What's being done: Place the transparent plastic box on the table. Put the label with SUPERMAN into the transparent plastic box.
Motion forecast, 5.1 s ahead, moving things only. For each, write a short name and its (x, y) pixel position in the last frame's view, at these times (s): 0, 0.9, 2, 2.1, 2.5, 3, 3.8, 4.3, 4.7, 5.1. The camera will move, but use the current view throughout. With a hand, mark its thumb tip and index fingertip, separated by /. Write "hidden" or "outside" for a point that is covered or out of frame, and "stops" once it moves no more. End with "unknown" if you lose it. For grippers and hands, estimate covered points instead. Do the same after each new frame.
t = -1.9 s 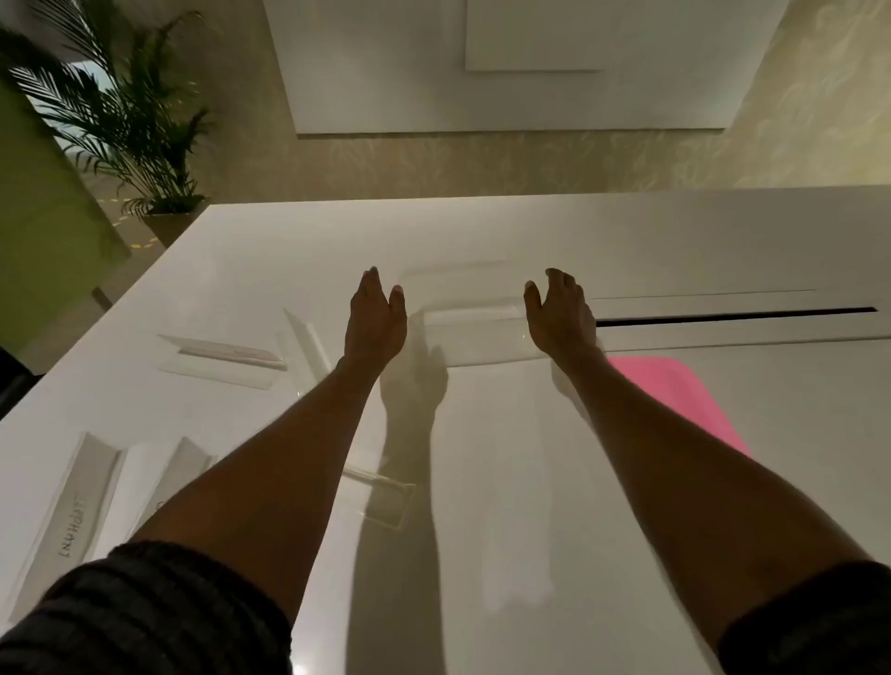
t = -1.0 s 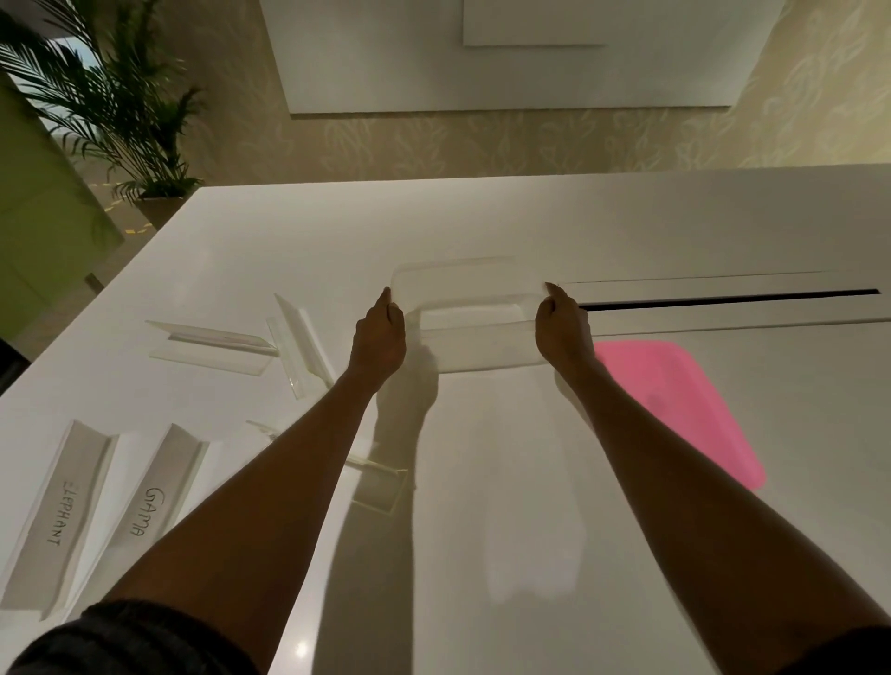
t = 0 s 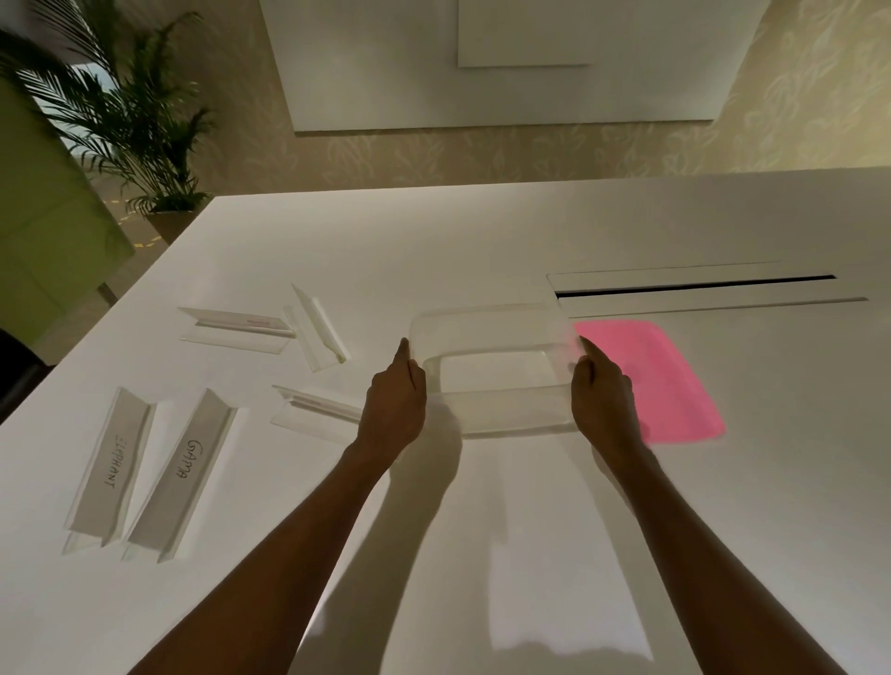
SUPERMAN name label: (317, 328) (317, 328) (323, 334) (327, 331) (333, 301) (323, 272) (446, 311) (496, 352) (519, 351) (499, 342)
left hand: (408, 360)/(401, 339) (347, 331)/(341, 311) (298, 311)/(314, 314) (301, 304)/(319, 303) (296, 269)/(309, 265) (312, 286)/(322, 269) (408, 341)/(405, 301) (429, 315)/(452, 322) (476, 391)/(489, 339) (469, 366)/(477, 313)
right hand: (591, 362)/(583, 337) (467, 298)/(474, 279) (330, 317)/(330, 324) (330, 308)/(331, 315) (308, 287)/(324, 272) (363, 292)/(377, 267) (440, 318)/(491, 280) (562, 347)/(579, 307) (610, 342)/(605, 306) (556, 351)/(551, 315)

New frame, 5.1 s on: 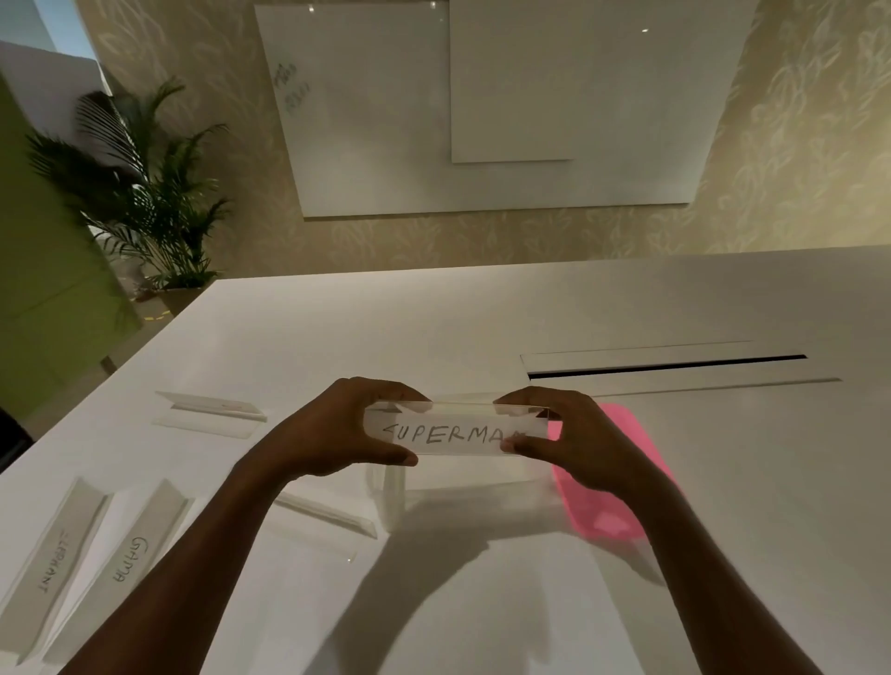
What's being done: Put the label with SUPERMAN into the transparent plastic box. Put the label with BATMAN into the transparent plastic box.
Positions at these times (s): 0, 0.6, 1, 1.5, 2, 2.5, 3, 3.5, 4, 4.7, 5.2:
SUPERMAN name label: (457, 431) (458, 443) (462, 459) stops
BATMAN name label: (210, 412) (210, 412) (210, 412) (210, 412) (210, 412) (210, 412) (240, 415) (236, 411) (250, 392) (295, 442) (360, 451)
left hand: (413, 463)/(424, 408) (437, 455)/(433, 424) (433, 462)/(429, 433) (424, 451)/(423, 425) (427, 438)/(427, 442) (279, 394)/(291, 375) (186, 415)/(204, 389) (172, 403)/(168, 412) (187, 397)/(194, 398) (207, 472)/(255, 431) (297, 486)/(331, 420)
right hand: (503, 445)/(499, 408) (495, 455)/(493, 432) (495, 448)/(487, 424) (511, 438)/(496, 439) (491, 440)/(497, 444) (316, 382)/(320, 383) (236, 405)/(241, 387) (223, 396)/(246, 390) (241, 370)/(263, 374) (333, 427)/(352, 387) (398, 462)/(412, 404)

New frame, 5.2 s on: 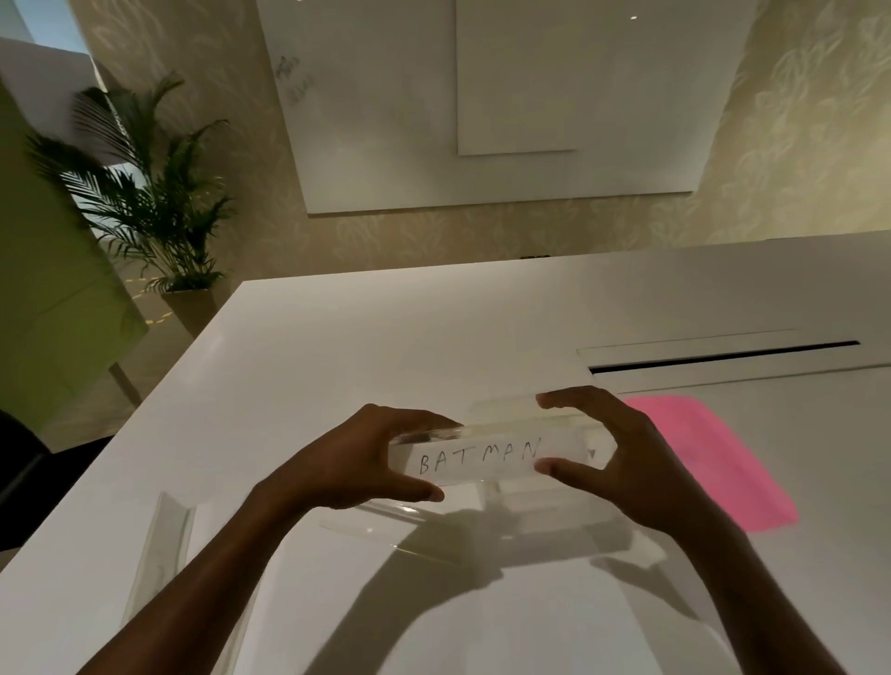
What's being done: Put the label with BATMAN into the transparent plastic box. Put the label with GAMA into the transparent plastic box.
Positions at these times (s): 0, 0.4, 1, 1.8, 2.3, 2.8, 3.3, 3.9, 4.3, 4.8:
BATMAN name label: (480, 455) (549, 424) (552, 466) (557, 484) (562, 481) (557, 489) stops
GAMA name label: (239, 626) (239, 626) (239, 626) (239, 626) (239, 626) (239, 626) (239, 626) (232, 580) (230, 542) (278, 526)
left hand: (439, 495)/(458, 426) (518, 457)/(521, 395) (533, 478)/(526, 442) (519, 487)/(513, 460) (519, 481)/(514, 460) (465, 480)/(467, 448) (240, 535)/(230, 506) (235, 559)/(234, 565) (221, 529)/(224, 533) (274, 534)/(273, 523)
right hand: (541, 466)/(543, 406) (592, 428)/(585, 391) (600, 477)/(592, 450) (591, 474)/(591, 451) (596, 469)/(592, 462) (548, 438)/(544, 422) (272, 615)/(276, 594) outside/(225, 650) (278, 580)/(286, 565) (337, 521)/(347, 505)

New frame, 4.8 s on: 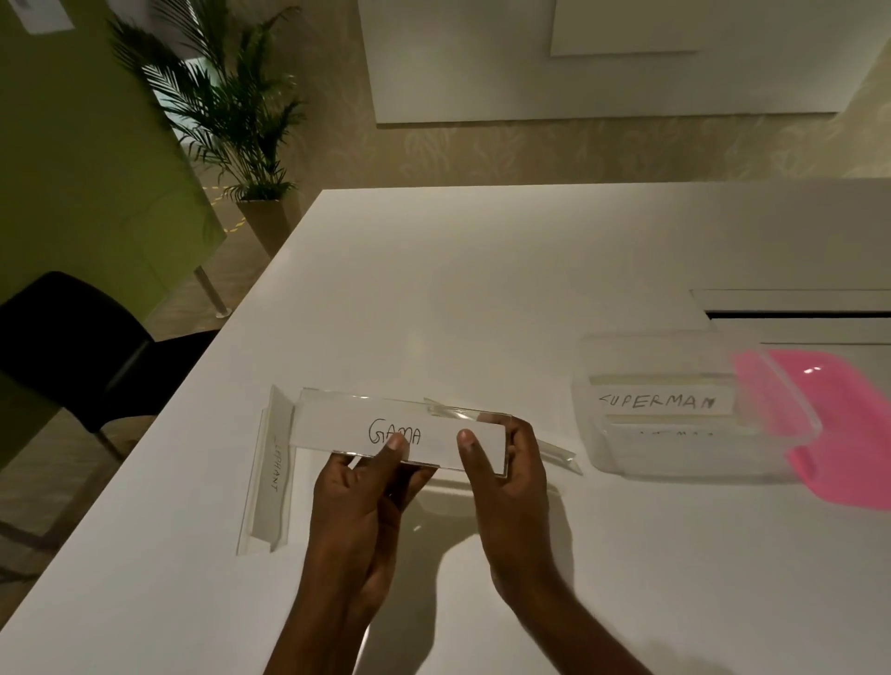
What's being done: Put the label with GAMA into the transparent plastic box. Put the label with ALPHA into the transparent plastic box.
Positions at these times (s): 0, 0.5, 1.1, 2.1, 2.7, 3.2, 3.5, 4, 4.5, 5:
GAMA name label: (400, 433) (503, 437) (610, 450) (667, 389) (660, 399) stops
ALPHA name label: (536, 448) (536, 448) (536, 448) (536, 448) (536, 448) (536, 448) (536, 448) (508, 439) (499, 446) (494, 425)
left hand: (399, 440)/(392, 429) (371, 410)/(393, 392) (583, 492)/(594, 401) (656, 398)/(643, 356) (626, 387)/(621, 371) (662, 374)/(653, 344) (607, 356)/(602, 328) (507, 436)/(504, 398) (478, 440)/(493, 432) (453, 427)/(467, 410)
right hand: (460, 436)/(472, 422) (593, 416)/(586, 398) (696, 460)/(713, 366) (694, 403)/(685, 365) (695, 403)/(687, 370) (693, 385)/(691, 355) (686, 368)/(690, 337) (528, 448)/(524, 410) (525, 445)/(518, 426) (536, 430)/(552, 418)

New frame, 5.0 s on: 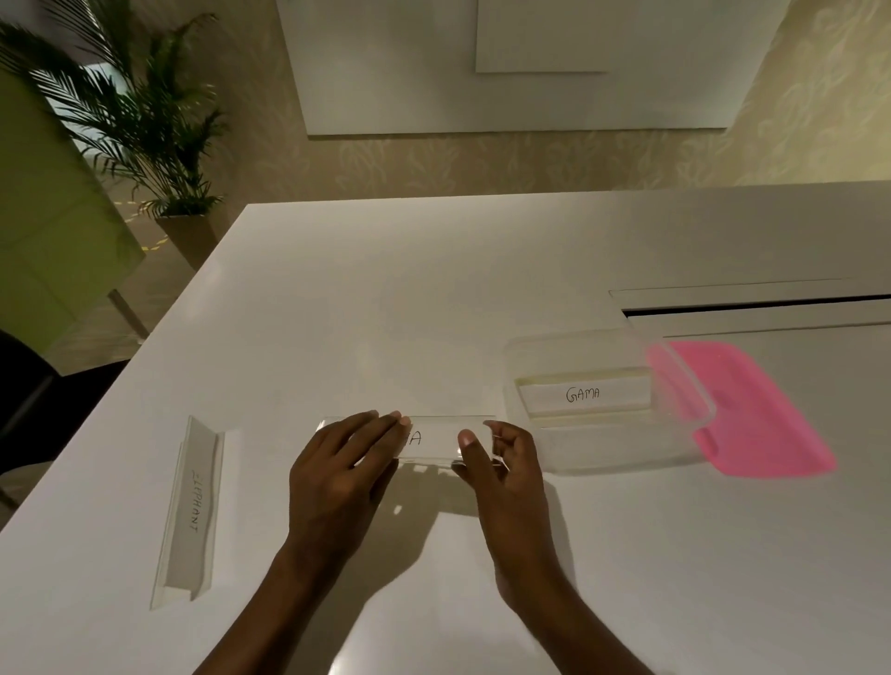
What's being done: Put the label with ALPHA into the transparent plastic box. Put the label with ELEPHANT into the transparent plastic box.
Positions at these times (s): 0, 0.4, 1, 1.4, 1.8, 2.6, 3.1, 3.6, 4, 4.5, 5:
ALPHA name label: (420, 437) (448, 445) (508, 455) (573, 400) (610, 373) (585, 419) (586, 420) (594, 422) stops
left hand: (382, 442)/(396, 424) (422, 451)/(411, 396) (466, 497)/(474, 429) (539, 439)/(541, 360) (590, 392)/(586, 349) (566, 423)/(554, 397) (567, 419)/(553, 392) (585, 412)/(569, 391) (521, 428)/(507, 390) (248, 470)/(238, 437) (180, 461)/(173, 463)
right hand: (462, 438)/(477, 425) (523, 437)/(519, 411) (599, 436)/(601, 385) (630, 437)/(616, 363) (644, 384)/(639, 349) (620, 421)/(607, 391) (622, 414)/(610, 391) (625, 414)/(621, 393) (596, 369)/(598, 352) (307, 460)/(302, 442) (165, 537)/(184, 503)

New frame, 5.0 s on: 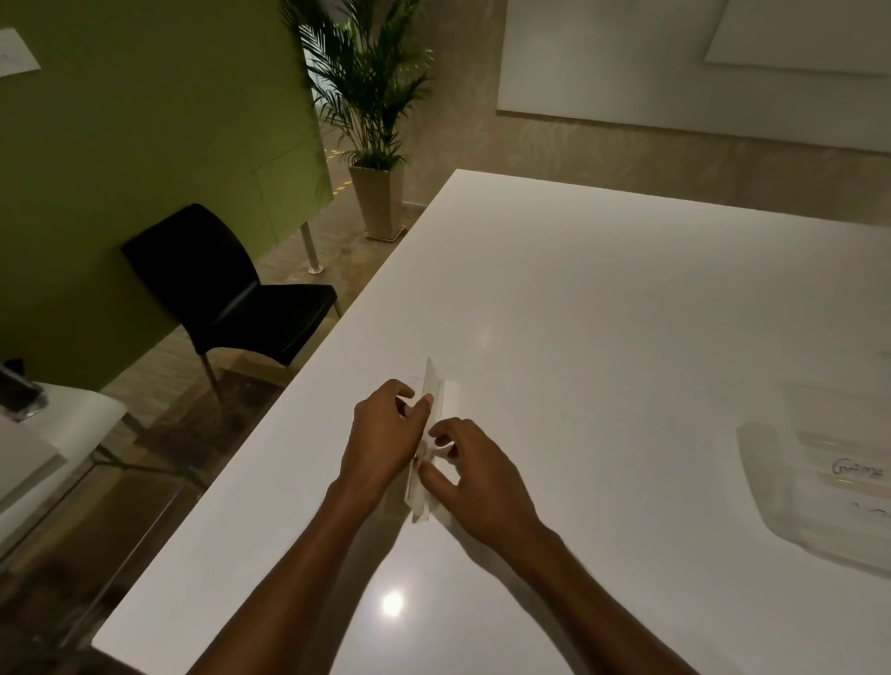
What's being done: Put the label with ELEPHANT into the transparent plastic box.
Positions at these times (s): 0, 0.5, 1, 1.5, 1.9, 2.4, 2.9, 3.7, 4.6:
ELEPHANT name label: (425, 438) (439, 420) (517, 416) (681, 469) (848, 527) outside outside (869, 460) (876, 466)
left hand: (428, 396)/(414, 394) (424, 389)/(427, 406) (497, 414)/(496, 420) (575, 421)/(566, 409) (813, 578)/(794, 495) outside outside (836, 465)/(812, 423) (845, 515)/(829, 441)
right hand: (417, 460)/(428, 435) (463, 439)/(476, 413) (590, 435)/(595, 427) (817, 488)/(800, 468) outside outside outside outside outside

